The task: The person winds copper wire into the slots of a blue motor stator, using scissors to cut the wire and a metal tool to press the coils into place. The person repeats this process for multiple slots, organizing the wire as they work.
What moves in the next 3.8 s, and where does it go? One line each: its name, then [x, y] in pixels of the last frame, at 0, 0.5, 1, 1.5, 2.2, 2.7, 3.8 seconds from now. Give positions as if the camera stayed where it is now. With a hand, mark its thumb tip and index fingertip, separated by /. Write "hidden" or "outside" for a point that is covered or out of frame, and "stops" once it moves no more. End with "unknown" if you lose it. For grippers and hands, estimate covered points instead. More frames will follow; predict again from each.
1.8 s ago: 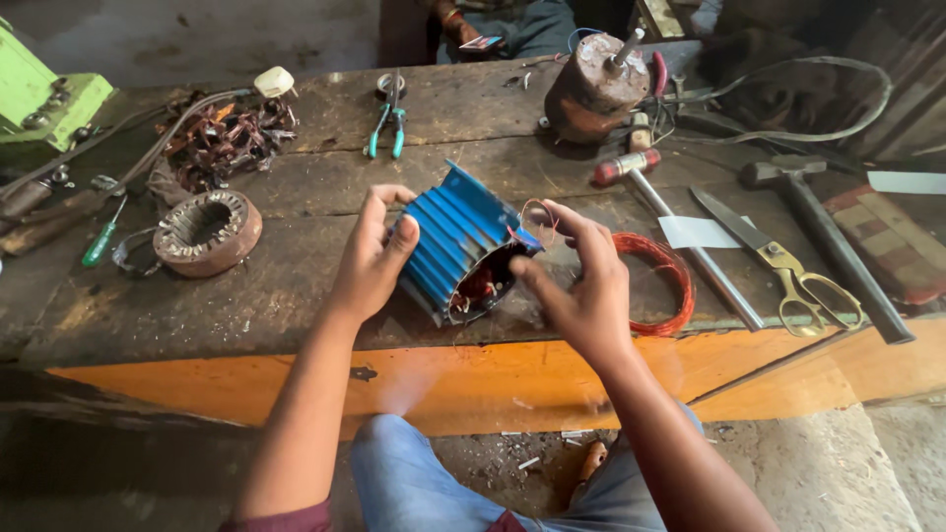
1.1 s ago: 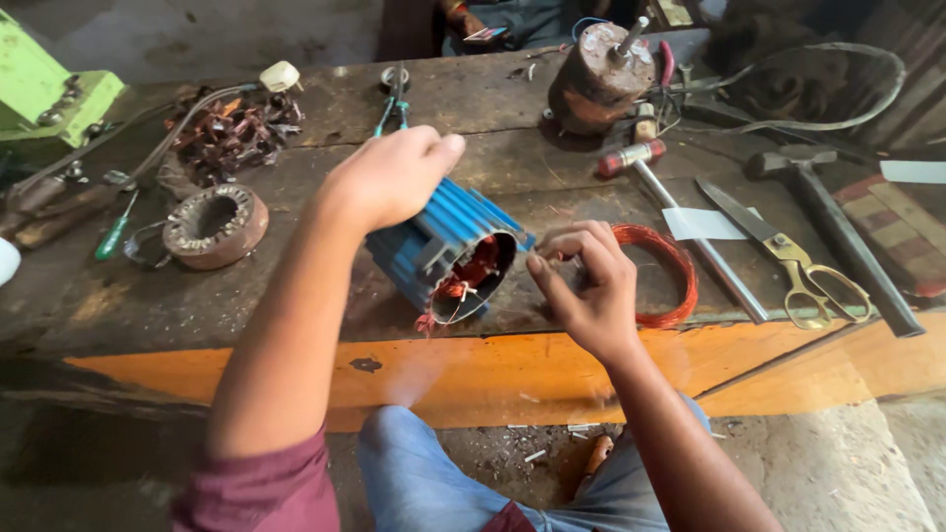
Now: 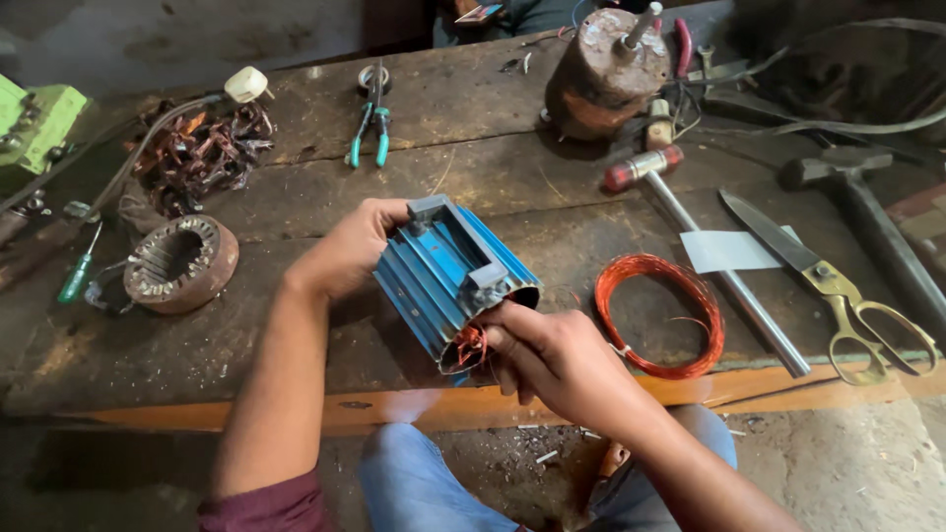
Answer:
left hand: [429, 259]/[443, 235] [436, 255]/[449, 220] [437, 258]/[448, 243] [432, 267]/[452, 254] [434, 260]/[452, 232] [437, 264]/[448, 248] [438, 279]/[445, 274]
right hand: [491, 339]/[485, 340] [509, 349]/[504, 303] [491, 340]/[494, 308] [493, 333]/[496, 312] [486, 342]/[499, 317] [480, 343]/[491, 324] [491, 355]/[500, 340]

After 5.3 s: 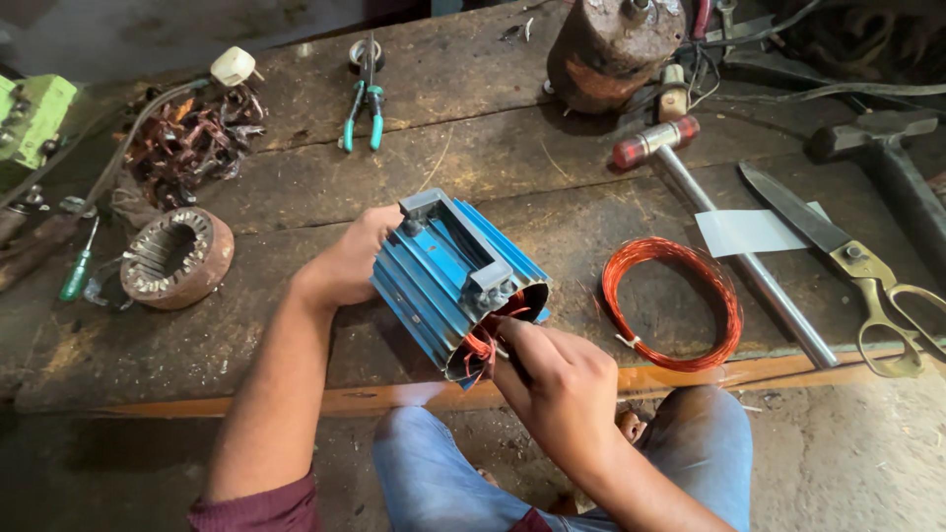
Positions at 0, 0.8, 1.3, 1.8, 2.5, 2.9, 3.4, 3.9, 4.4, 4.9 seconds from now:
left hand: [435, 260]/[441, 245] [421, 253]/[426, 241] [429, 266]/[441, 253] [431, 274]/[446, 267] [434, 253]/[453, 241] [435, 259]/[453, 243] [434, 262]/[445, 253] [436, 264]/[451, 248] [435, 253]/[442, 244] [443, 254]/[448, 241]
right hand: [490, 358]/[500, 330] [476, 351]/[495, 333] [475, 348]/[496, 334] [478, 357]/[483, 316] [474, 372]/[474, 327] [486, 372]/[488, 336] [489, 377]/[486, 329] [488, 369]/[481, 331] [484, 372]/[485, 337] [485, 360]/[495, 335]

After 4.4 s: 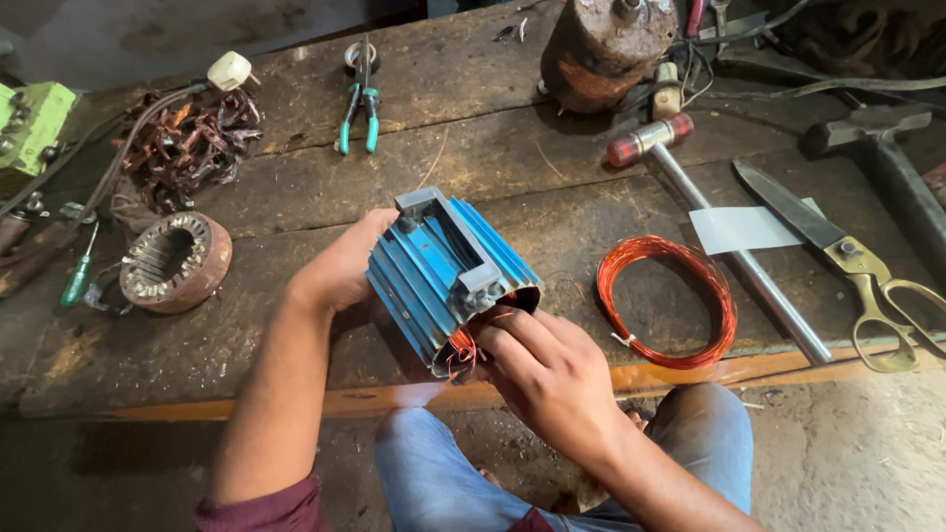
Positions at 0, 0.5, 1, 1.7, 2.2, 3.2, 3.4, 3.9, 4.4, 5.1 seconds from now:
large brass-handled scissors: [850, 254] [850, 254] [850, 254] [850, 254] [880, 266] [759, 358] [765, 368] [835, 347] [830, 215] [830, 215]
white insulation paper strip: [749, 228] [749, 228] [749, 228] [749, 228] [769, 217] [834, 272] [889, 290] [890, 229] [813, 229] [813, 229]
left hand: [431, 255]/[438, 247] [438, 256]/[443, 243] [434, 260]/[437, 250] [403, 429]/[369, 434] [735, 222]/[721, 189] [772, 275]/[763, 253] [793, 276]/[774, 273] [836, 226]/[822, 239] [717, 486]/[716, 460] [556, 488]/[524, 482]
right hand: [479, 374]/[480, 338] [480, 361]/[490, 337] [461, 346]/[471, 330] [832, 369]/[857, 342] [880, 383]/[903, 345] [715, 454]/[726, 466] [723, 476]/[727, 479] [811, 451]/[794, 441] [758, 464]/[758, 418] [565, 505]/[565, 482]

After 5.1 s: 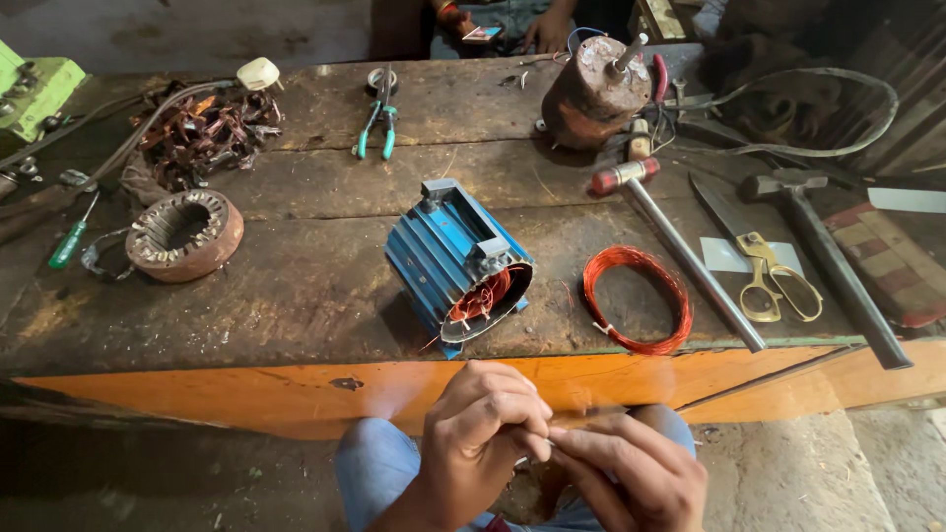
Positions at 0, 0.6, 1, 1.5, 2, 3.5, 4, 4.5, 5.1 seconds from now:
blue finned motor stator: [458, 265] [465, 268] [465, 263] [466, 268] [466, 267] [459, 260] [477, 281] [421, 295] [424, 286]
left hand: [557, 433]/[535, 421] [427, 240]/[442, 218] [419, 259]/[440, 235] [427, 250]/[439, 241] [431, 250]/[449, 233] [428, 242]/[453, 220] [530, 267]/[519, 251] [394, 367]/[402, 317] [435, 369]/[420, 323]
right hand: [558, 458]/[562, 432] [490, 317]/[497, 312] [491, 318]/[498, 313] [492, 318]/[495, 307] [507, 326]/[491, 308] [516, 337]/[479, 301] [535, 406]/[524, 367] [568, 425]/[563, 395] [450, 342]/[463, 319]

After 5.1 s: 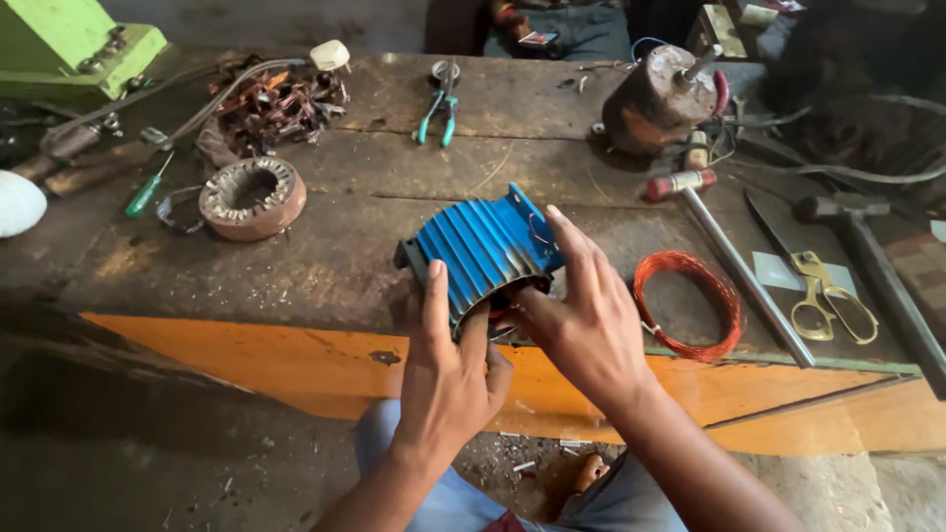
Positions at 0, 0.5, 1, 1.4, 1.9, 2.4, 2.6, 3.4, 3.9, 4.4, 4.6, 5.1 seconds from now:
blue finned motor stator: [485, 259] [485, 258] [483, 257] [499, 265] [498, 264] [499, 264] [498, 263] [497, 262] [499, 261] [511, 260] [510, 259] [524, 267]
left hand: [487, 339]/[479, 292] [503, 369]/[495, 321] [464, 326]/[404, 258] [480, 348]/[502, 326] [489, 333]/[491, 311] [489, 329]/[488, 317] [482, 336]/[481, 321] [480, 323]/[459, 323] [473, 333]/[468, 319] [455, 233]/[461, 229] [542, 181]/[504, 167] [530, 231]/[539, 207]
right hand: [505, 313]/[521, 293] [520, 312]/[524, 283] [504, 447]/[520, 363] [557, 294]/[572, 232] [516, 342]/[516, 314] [517, 341]/[517, 317] [508, 349]/[516, 317] [498, 328]/[514, 308] [523, 335]/[510, 323] [468, 480]/[451, 403] outside/[459, 463] [537, 448]/[556, 383]

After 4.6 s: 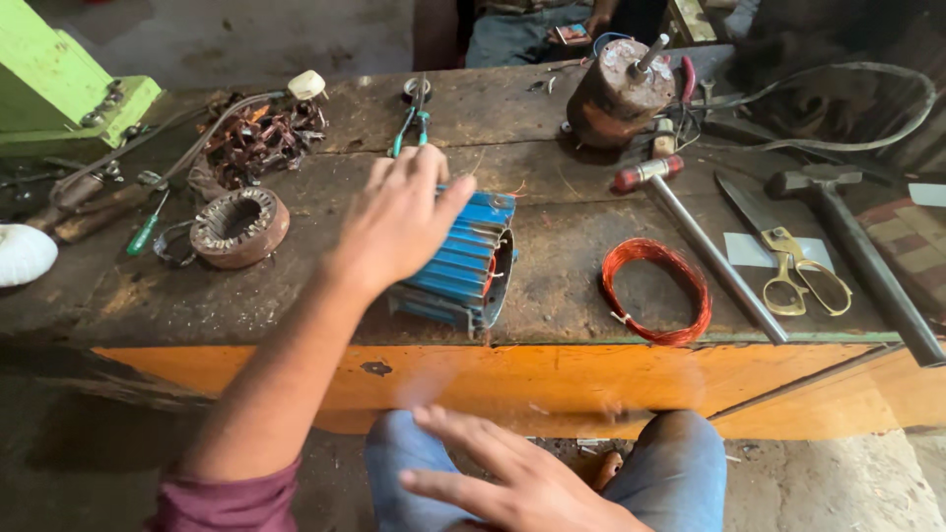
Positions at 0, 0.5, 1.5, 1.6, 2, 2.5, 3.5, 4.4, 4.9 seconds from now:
blue finned motor stator: [454, 260] [450, 269] [467, 253] [463, 252] [435, 271] [435, 270] stops
coil of copper wire: [656, 291] [656, 291] [656, 291] [656, 291] [656, 291] [639, 274] [629, 428] [564, 417] [542, 438]
left hand: [472, 181]/[441, 171] [446, 232]/[462, 207] [440, 236]/[446, 201] [442, 238]/[443, 204] [417, 248]/[422, 212] [417, 256]/[419, 210] [598, 486]/[630, 408] [527, 373]/[545, 414] [569, 374]/[585, 336]
right hand: outside/[407, 465] [485, 444]/[499, 378] [507, 255]/[525, 206] [503, 256]/[522, 208] [541, 290]/[558, 235] [633, 318]/[645, 316] [759, 428]/[710, 414] [619, 409]/[634, 399] [622, 431]/[604, 383]

